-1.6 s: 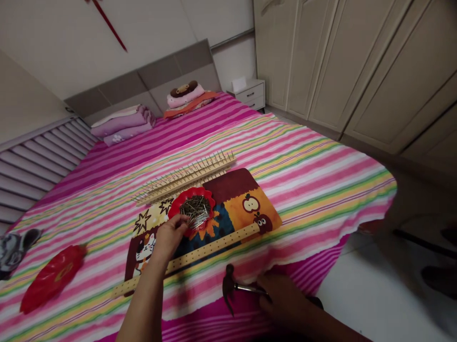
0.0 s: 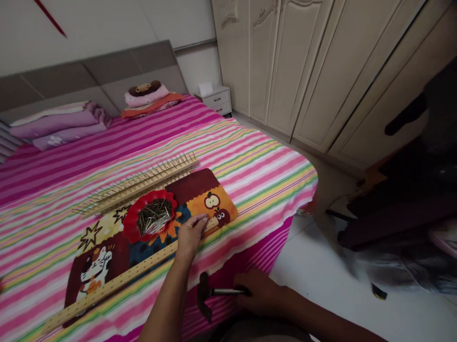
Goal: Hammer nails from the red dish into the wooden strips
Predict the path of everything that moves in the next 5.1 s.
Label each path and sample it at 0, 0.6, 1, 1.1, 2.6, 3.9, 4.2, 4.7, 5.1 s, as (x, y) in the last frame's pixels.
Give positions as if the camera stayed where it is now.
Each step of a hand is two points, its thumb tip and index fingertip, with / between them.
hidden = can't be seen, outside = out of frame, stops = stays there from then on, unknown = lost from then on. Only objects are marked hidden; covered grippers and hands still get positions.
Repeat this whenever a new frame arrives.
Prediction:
claw hammer: (223, 292) (232, 225) (222, 223) (222, 221) (227, 266) (228, 266) (227, 267) (214, 229) (212, 234)
metal nail: hidden hidden hidden hidden (149, 223) (200, 224) (202, 225) (203, 227) (202, 229)
left hand: (209, 217)/(207, 215) (210, 220)/(211, 221) (210, 220)/(211, 223) (210, 220)/(212, 221) (151, 224)/(151, 219) (202, 222)/(200, 220) (203, 223)/(202, 222) (203, 226)/(203, 231) (203, 226)/(205, 228)
right hand: (240, 299)/(235, 296) (243, 237)/(228, 218) (229, 230)/(213, 216) (231, 232)/(216, 216) (232, 276)/(222, 260) (232, 275)/(222, 258) (232, 278)/(222, 262) (225, 240)/(208, 223) (224, 245)/(206, 226)

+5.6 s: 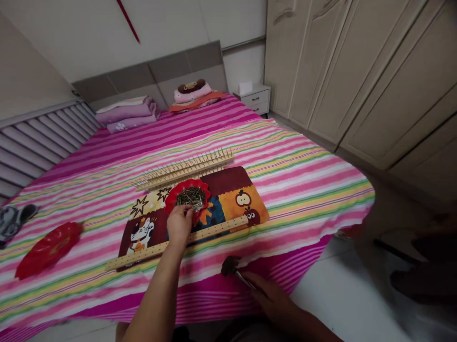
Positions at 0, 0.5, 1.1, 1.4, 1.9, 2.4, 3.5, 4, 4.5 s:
claw hammer: (243, 277) (240, 275) (239, 274) (239, 275) (240, 273) (241, 275) (256, 231) (241, 224) (245, 280)
metal nail: hidden hidden (186, 208) (179, 201) (220, 215) (226, 219) (227, 222) (227, 222) hidden
left hand: (191, 208)/(193, 207) (188, 209)/(189, 211) (184, 209)/(185, 212) (181, 201)/(179, 203) (224, 214)/(217, 214) (229, 218)/(224, 218) (227, 222)/(228, 223) (226, 222)/(227, 225) (202, 214)/(206, 213)
right hand: (250, 288)/(239, 272) (247, 285)/(235, 270) (247, 284)/(234, 270) (246, 284)/(234, 271) (249, 285)/(235, 271) (248, 284)/(235, 271) (268, 244)/(251, 223) (251, 236)/(235, 217) (253, 291)/(241, 276)

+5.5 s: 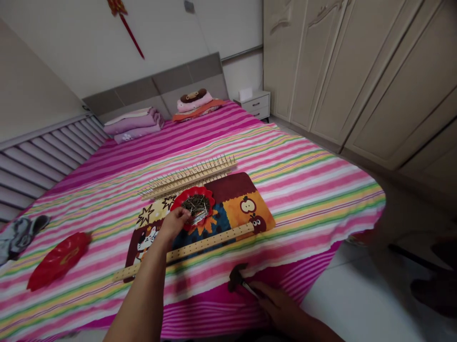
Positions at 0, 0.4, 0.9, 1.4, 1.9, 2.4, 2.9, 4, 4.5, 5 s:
claw hammer: (248, 287) (249, 288) (249, 288) (249, 287) (250, 291) (250, 236) (247, 247) (247, 290) stops
metal nail: (190, 214) (199, 215) (222, 225) (224, 229) (226, 231) (227, 231) (223, 232) hidden hidden hidden
metal nail: hidden hidden hidden hidden hidden hidden hidden hidden (191, 212) (210, 222)
left hand: (194, 213)/(189, 217) (198, 218)/(197, 214) (227, 225)/(222, 222) (226, 228)/(222, 228) (226, 230)/(225, 230) (227, 231)/(227, 233) (226, 233)/(226, 235) (190, 219)/(191, 222) (193, 214)/(192, 211) (213, 229)/(210, 221)
right hand: (257, 297)/(244, 284) (257, 297)/(243, 284) (260, 299)/(243, 284) (259, 298)/(243, 284) (260, 301)/(245, 287) (261, 249)/(245, 229) (258, 260)/(240, 238) (256, 299)/(242, 288) stops

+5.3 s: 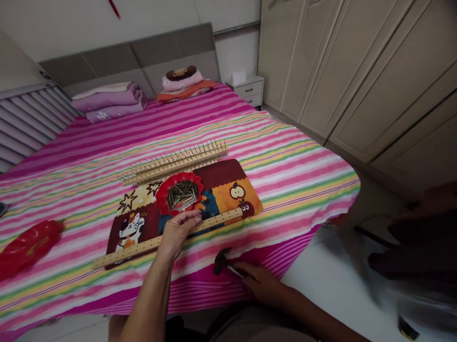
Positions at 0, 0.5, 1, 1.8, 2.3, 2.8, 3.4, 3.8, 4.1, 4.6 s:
claw hammer: (234, 271) (234, 270) (235, 271) (225, 221) (229, 243) (232, 269) stops
metal nail: (200, 216) (204, 218) (207, 218) (208, 220) (209, 221) hidden hidden hidden hidden hidden
metal nail: hidden hidden hidden hidden hidden hidden hidden (167, 207) (174, 209) (196, 220)
left hand: (202, 218)/(199, 213) (206, 216)/(202, 215) (209, 217)/(207, 215) (209, 219)/(209, 220) (209, 220)/(210, 221) (162, 209)/(164, 209) (177, 206)/(169, 211) (167, 204)/(167, 209) (170, 210)/(171, 207) (198, 219)/(194, 216)
right hand: (244, 278)/(228, 269) (245, 280)/(228, 268) (246, 280)/(228, 269) (236, 233)/(219, 214) (241, 253)/(222, 237) (242, 279)/(227, 267) (241, 277)/(225, 267) (242, 279)/(226, 268) stops

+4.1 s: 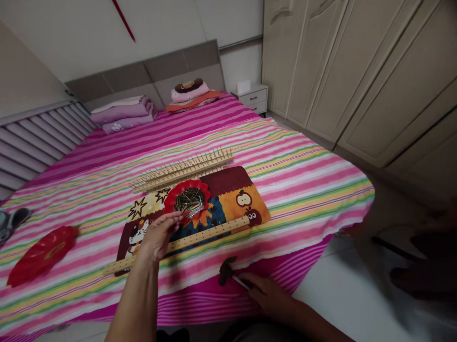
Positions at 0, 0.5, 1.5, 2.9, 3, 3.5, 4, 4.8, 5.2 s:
metal nail: (182, 216) (203, 227) (208, 229) hidden hidden hidden hidden hidden hidden
metal nail: hidden hidden hidden hidden hidden (189, 212) (179, 208) (199, 230) (201, 232)
left hand: (178, 217)/(179, 214) (205, 226)/(201, 223) (210, 228)/(209, 229) (182, 217)/(185, 215) (186, 214)/(188, 214) (188, 213)/(190, 215) (182, 209)/(179, 207) (201, 230)/(199, 231) (201, 233)/(201, 233)

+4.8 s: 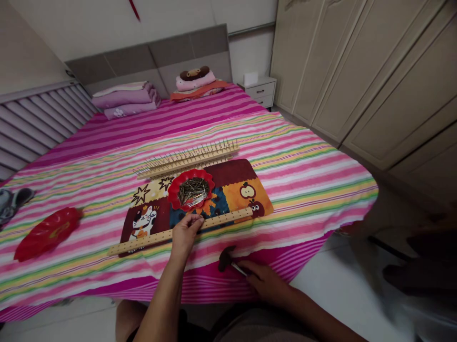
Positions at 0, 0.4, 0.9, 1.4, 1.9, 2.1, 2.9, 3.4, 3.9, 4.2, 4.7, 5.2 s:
claw hammer: (239, 269) (240, 269) (215, 222) (235, 263) (236, 267) (236, 267) (235, 268) (236, 269) (236, 269) (236, 270) (210, 223) (233, 260)
metal nail: hidden hidden hidden hidden hidden hidden (186, 210) (194, 221) (196, 221) (198, 222) stops
left hand: (204, 218)/(202, 219) (204, 221)/(204, 221) (204, 222)/(205, 223) (202, 223)/(204, 221) (189, 203)/(192, 201) (192, 203)/(195, 203) (185, 211)/(181, 209) (196, 220)/(192, 220) (197, 220)/(196, 220) (198, 222)/(199, 223) stops
right hand: (248, 276)/(232, 265) (248, 276)/(233, 263) (224, 233)/(208, 217) (243, 272)/(228, 258) (243, 274)/(229, 264) (243, 274)/(229, 264) (244, 277)/(229, 265) (244, 277)/(230, 265) (244, 277)/(229, 265) (244, 278)/(229, 265) (219, 234)/(204, 218) (240, 267)/(224, 252)

